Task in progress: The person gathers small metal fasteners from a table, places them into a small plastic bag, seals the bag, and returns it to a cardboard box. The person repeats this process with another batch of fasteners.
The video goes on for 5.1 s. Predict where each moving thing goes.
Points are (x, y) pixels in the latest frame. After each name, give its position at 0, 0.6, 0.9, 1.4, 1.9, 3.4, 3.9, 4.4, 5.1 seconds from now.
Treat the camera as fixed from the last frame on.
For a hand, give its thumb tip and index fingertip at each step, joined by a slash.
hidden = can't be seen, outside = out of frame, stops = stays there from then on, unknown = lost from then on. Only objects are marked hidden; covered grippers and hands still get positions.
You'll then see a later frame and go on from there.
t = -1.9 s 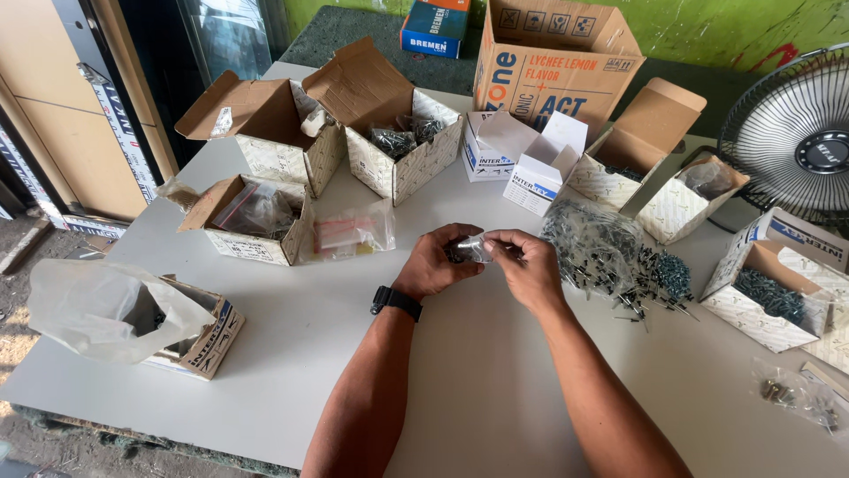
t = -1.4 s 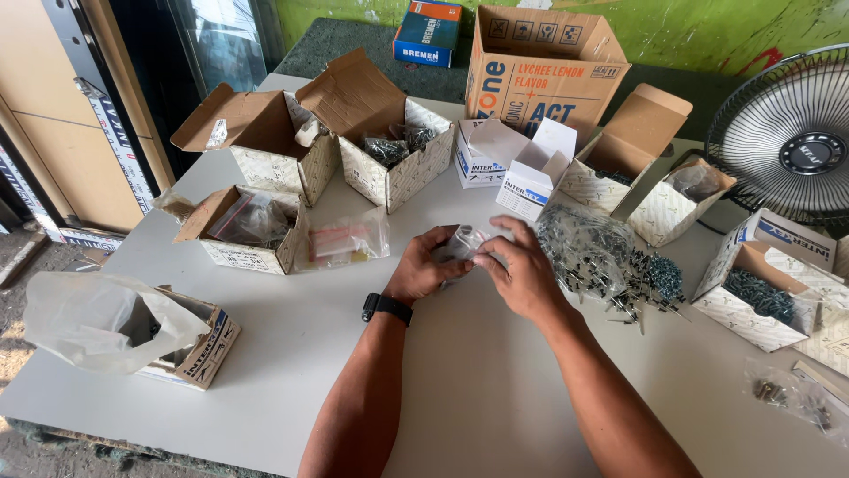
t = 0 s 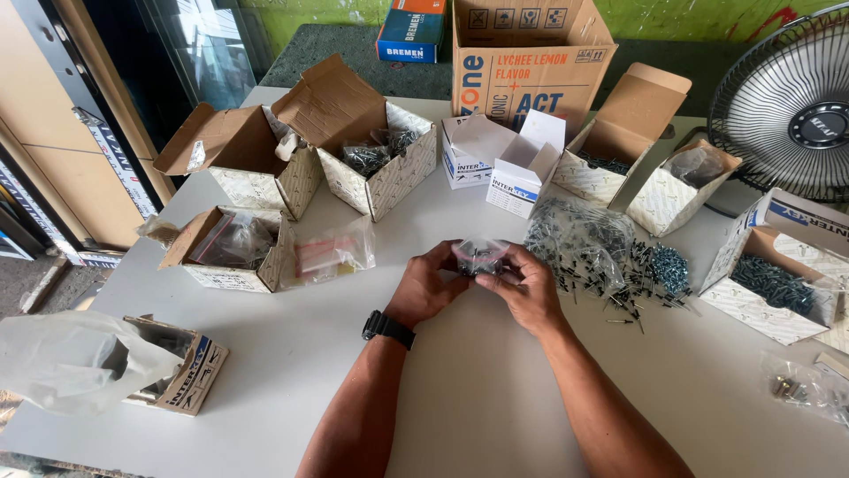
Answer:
left hand: (472, 282)/(470, 249) (466, 272)/(462, 243) (467, 268)/(464, 244) (469, 279)/(471, 247) (463, 275)/(467, 244) (468, 284)/(472, 253) (471, 277)/(464, 253) (469, 264)/(464, 255) (467, 276)/(459, 257)

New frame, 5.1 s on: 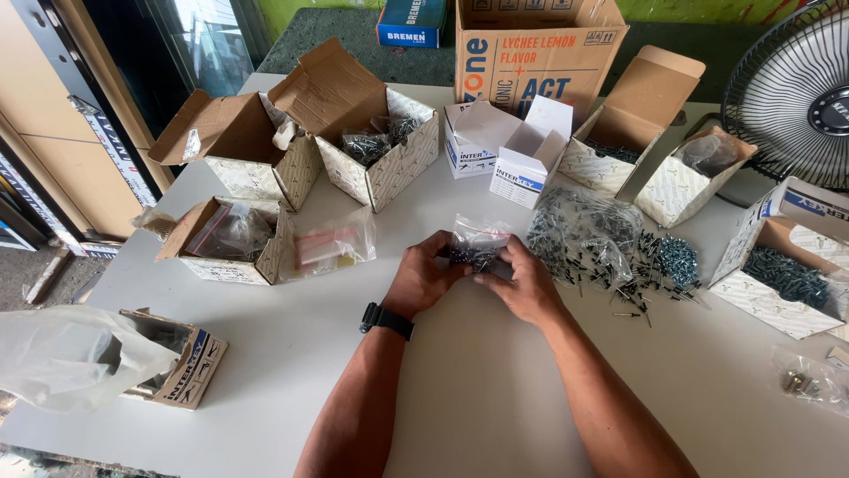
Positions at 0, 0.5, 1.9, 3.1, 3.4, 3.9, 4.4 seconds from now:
small clear zip bag of rivets: (476, 247) (473, 249) (483, 249) (480, 262) stops
left hand: (470, 269)/(462, 249) (479, 272)/(464, 252) (475, 261)/(469, 239) (468, 253)/(466, 258) (469, 253)/(466, 255) (467, 244)/(467, 240) (467, 245)/(467, 242)
right hand: (478, 279)/(483, 245) (476, 273)/(478, 249) (473, 269)/(486, 244) (478, 258)/(481, 260) (481, 262)/(480, 259) (487, 250)/(487, 239) (478, 250)/(483, 240)

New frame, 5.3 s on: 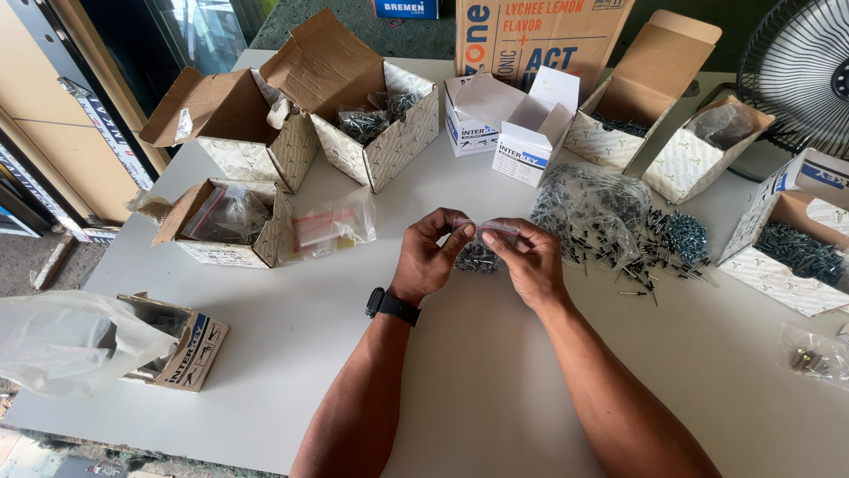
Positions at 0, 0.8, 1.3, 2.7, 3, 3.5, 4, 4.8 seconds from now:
left hand: (470, 226)/(469, 227) (478, 234)/(473, 230) (476, 231)/(473, 230) (484, 237)/(476, 234) (480, 236)/(473, 236) (475, 232)/(469, 232) (460, 224)/(456, 224) (465, 230)/(461, 229)
right hand: (480, 233)/(482, 222) (485, 232)/(489, 225) (487, 233)/(490, 227) (488, 231)/(489, 227) (484, 235)/(485, 230) (490, 230)/(490, 226) (505, 221)/(506, 218) (495, 235)/(501, 230)

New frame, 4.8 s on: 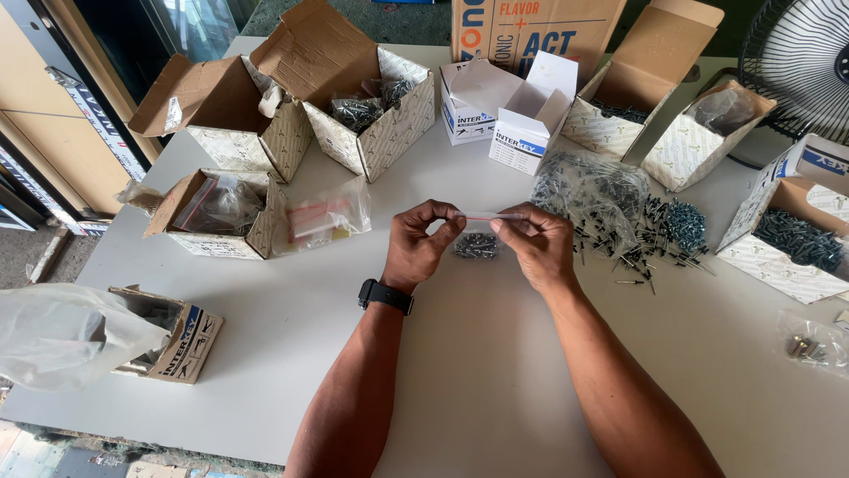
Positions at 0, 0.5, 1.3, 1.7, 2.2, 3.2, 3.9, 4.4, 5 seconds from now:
left hand: (461, 220)/(458, 219) (454, 215)/(452, 215) (459, 215)/(456, 216) (465, 215)/(462, 206) (469, 229)/(464, 215) (465, 220)/(461, 200) (458, 220)/(461, 239) (474, 241)/(471, 225) (476, 246)/(470, 200)
right hand: (492, 225)/(498, 220) (509, 218)/(515, 216) (504, 217)/(506, 211) (492, 217)/(496, 203) (482, 231)/(488, 212) (488, 218)/(506, 203) (468, 256)/(470, 230) (491, 232)/(501, 244) (490, 230)/(499, 244)

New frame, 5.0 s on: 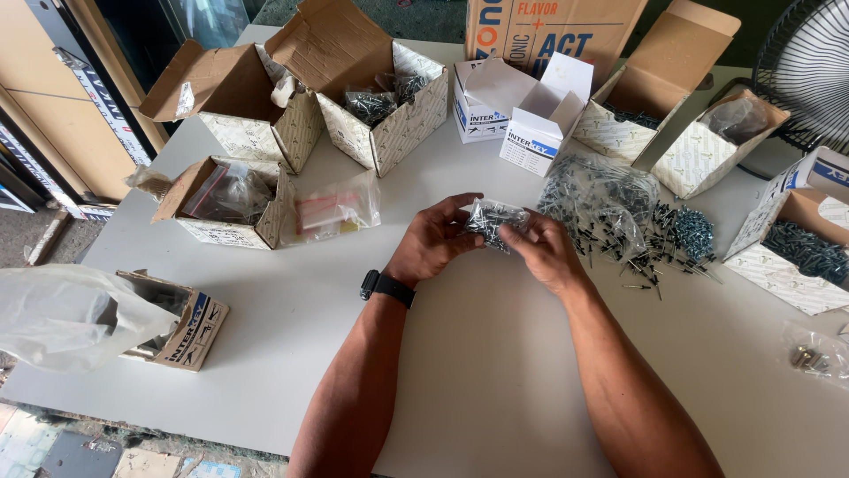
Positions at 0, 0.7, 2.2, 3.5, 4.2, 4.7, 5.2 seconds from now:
small clear zip bag of rivets: (496, 223) (477, 212) (405, 175) (439, 195) (451, 199) (460, 206) (465, 201)
small clear zip bag of rivets: (369, 105) (369, 105) (482, 166) (487, 202) (488, 201) (472, 206) (473, 196)
left hand: (487, 244)/(482, 199) (473, 218)/(461, 197) (394, 186)/(382, 178) (410, 189)/(416, 188) (424, 190)/(429, 192) (432, 191)/(437, 196) (432, 188)/(438, 185)
right hand: (502, 229)/(509, 244) (470, 211)/(486, 225) (468, 160)/(477, 154) (495, 219)/(491, 188) (489, 213)/(487, 183) (473, 229)/(466, 192) (462, 202)/(473, 192)

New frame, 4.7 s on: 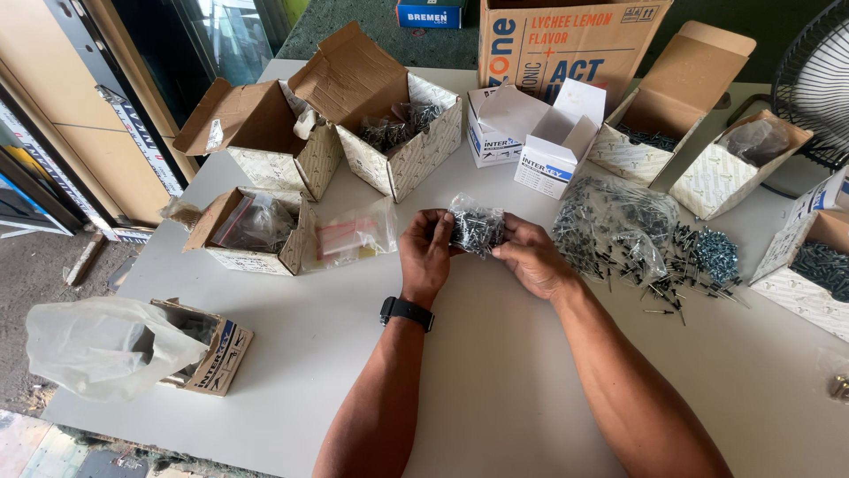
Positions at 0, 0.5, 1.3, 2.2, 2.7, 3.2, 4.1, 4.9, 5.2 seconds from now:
small clear zip bag of rivets: (472, 228) (477, 224) (409, 88) (410, 110) stops
small clear zip bag of rivets: (484, 228) (485, 220) (415, 81) (416, 104) stops
small bunch of loose rivets: hidden hidden hidden hidden hidden hidden (626, 280) (600, 319) (605, 337)
left hand: (445, 214)/(450, 218) (444, 212)/(451, 208) (440, 211)/(454, 215) (443, 214)/(455, 209) (458, 215)/(467, 213) (466, 219)/(473, 217) (514, 260)/(511, 246) stops
right hand: (485, 251)/(478, 215) (473, 225)/(485, 215) (408, 85)/(431, 78) (478, 269)/(481, 236) (524, 345)/(527, 298) (567, 290)/(606, 252) (557, 301)/(603, 262) (565, 323)/(612, 278) (551, 268)/(612, 234)

